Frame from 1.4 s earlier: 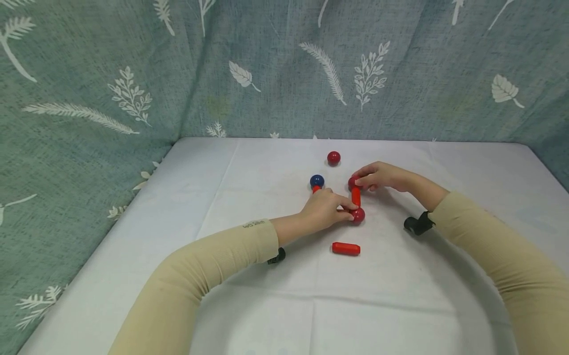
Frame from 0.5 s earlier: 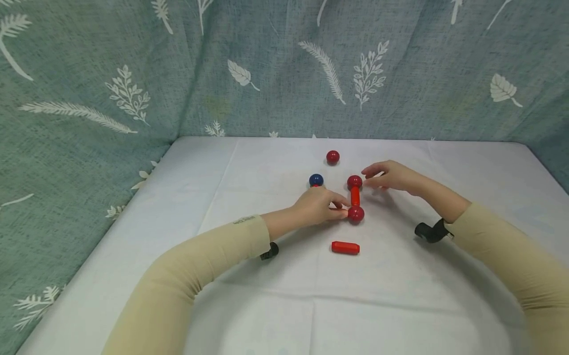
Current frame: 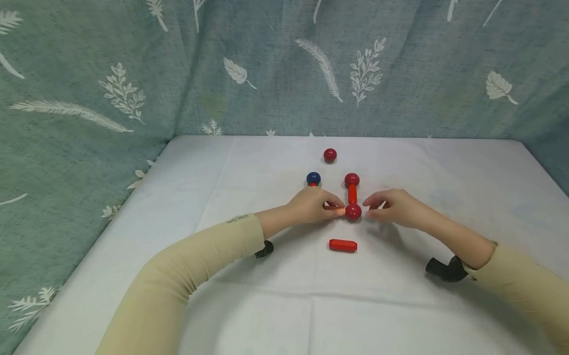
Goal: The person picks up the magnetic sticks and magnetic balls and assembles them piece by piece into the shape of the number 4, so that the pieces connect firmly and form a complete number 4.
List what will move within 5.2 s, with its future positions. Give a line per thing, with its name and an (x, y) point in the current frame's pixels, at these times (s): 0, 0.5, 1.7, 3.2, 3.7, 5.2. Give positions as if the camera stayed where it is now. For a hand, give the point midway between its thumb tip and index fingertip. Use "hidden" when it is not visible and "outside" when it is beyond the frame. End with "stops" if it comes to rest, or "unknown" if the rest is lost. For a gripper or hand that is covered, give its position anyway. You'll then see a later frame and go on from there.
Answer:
red magnetic stick: (343, 246) (343, 245) (360, 240) (354, 232) stops
right hand: (354, 212) (334, 248) (349, 244) (344, 233) (343, 234) (355, 211)

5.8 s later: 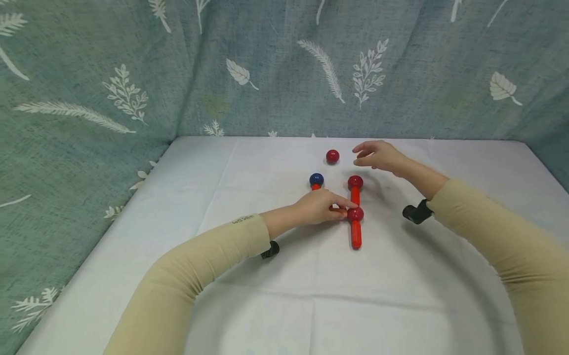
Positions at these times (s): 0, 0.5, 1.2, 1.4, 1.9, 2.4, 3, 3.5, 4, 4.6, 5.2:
red magnetic ball: (333, 156) (331, 156) (350, 158) (356, 158) (370, 171) (377, 219) (369, 256) (363, 257) (362, 255) (359, 255) (357, 254)
right hand: (343, 159) (319, 157) (334, 161) (341, 159) (355, 172) (362, 221) (353, 258) (349, 260) (348, 259) (346, 257) (343, 257)

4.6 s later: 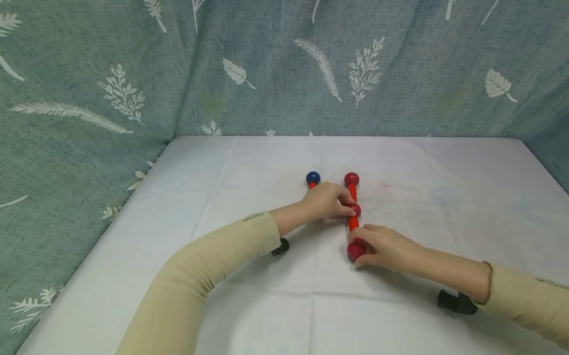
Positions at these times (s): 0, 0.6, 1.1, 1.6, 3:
left hand: (342, 211) (342, 211) (342, 211) (309, 185) (304, 206)
right hand: (343, 255) (340, 255) (340, 254) (366, 212) (335, 231)

